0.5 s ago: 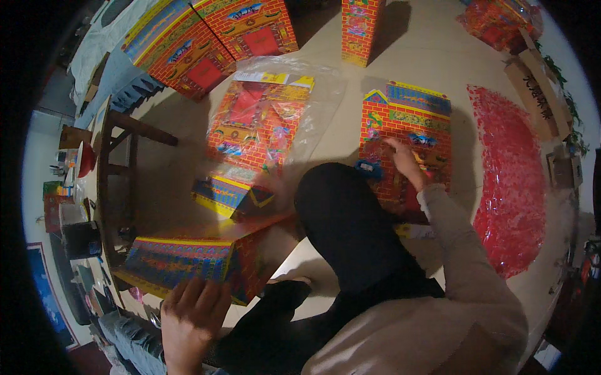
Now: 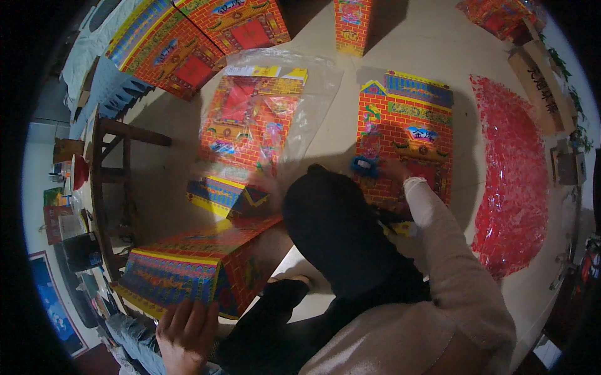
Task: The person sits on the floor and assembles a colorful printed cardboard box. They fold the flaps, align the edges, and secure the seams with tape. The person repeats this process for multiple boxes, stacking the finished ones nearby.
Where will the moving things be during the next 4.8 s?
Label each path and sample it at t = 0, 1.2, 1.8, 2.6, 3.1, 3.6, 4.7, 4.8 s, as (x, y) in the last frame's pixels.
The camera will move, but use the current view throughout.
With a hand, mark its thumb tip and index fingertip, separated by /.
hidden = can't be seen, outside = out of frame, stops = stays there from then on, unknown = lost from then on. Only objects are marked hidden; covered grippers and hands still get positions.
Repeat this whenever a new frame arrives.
colorful cardboard house box with blue roof: (202, 266) (202, 271) (188, 282) (168, 285) (167, 285) (175, 279) (204, 263) (204, 261)
left hand: (206, 325)/(207, 309) (206, 334)/(205, 317) (216, 322)/(216, 310) (223, 313)/(220, 313) (223, 312)/(218, 315) (223, 315)/(222, 307) (203, 319)/(201, 307) (202, 319)/(200, 308)
right hand: (376, 169)/(376, 163) (376, 177)/(378, 174) (274, 221)/(264, 217) (239, 276)/(233, 271) (229, 272)/(210, 272) (208, 255)/(181, 250) (373, 170)/(375, 168) (375, 169)/(377, 168)

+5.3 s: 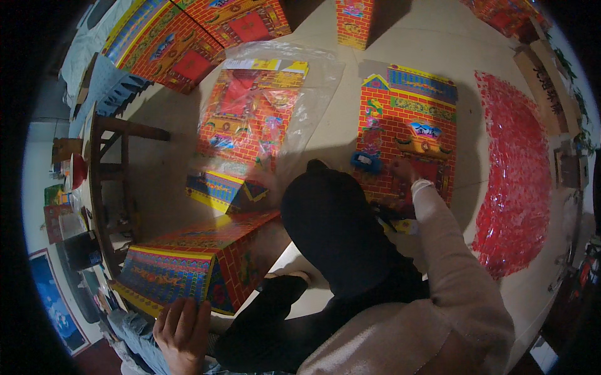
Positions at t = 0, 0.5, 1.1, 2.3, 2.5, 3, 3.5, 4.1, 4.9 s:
colorful cardboard house box with blue roof: (202, 262) (201, 262) (190, 268) (156, 284) (156, 281) (158, 279) (179, 283) (198, 264) (198, 263)
left hand: (198, 319)/(197, 308) (196, 320)/(195, 309) (203, 313)/(204, 299) (219, 296)/(215, 285) (220, 293)/(217, 282) (219, 300)/(220, 287) (206, 310)/(205, 302) (203, 314)/(203, 300) (198, 314)/(198, 301)
right hand: (386, 166)/(388, 168) (383, 165)/(389, 167) (390, 162)/(393, 161) (233, 293)/(233, 285) (234, 290)/(234, 274) (241, 283)/(233, 266) (344, 140)/(341, 132) (375, 163)/(378, 158) (383, 166)/(386, 165)

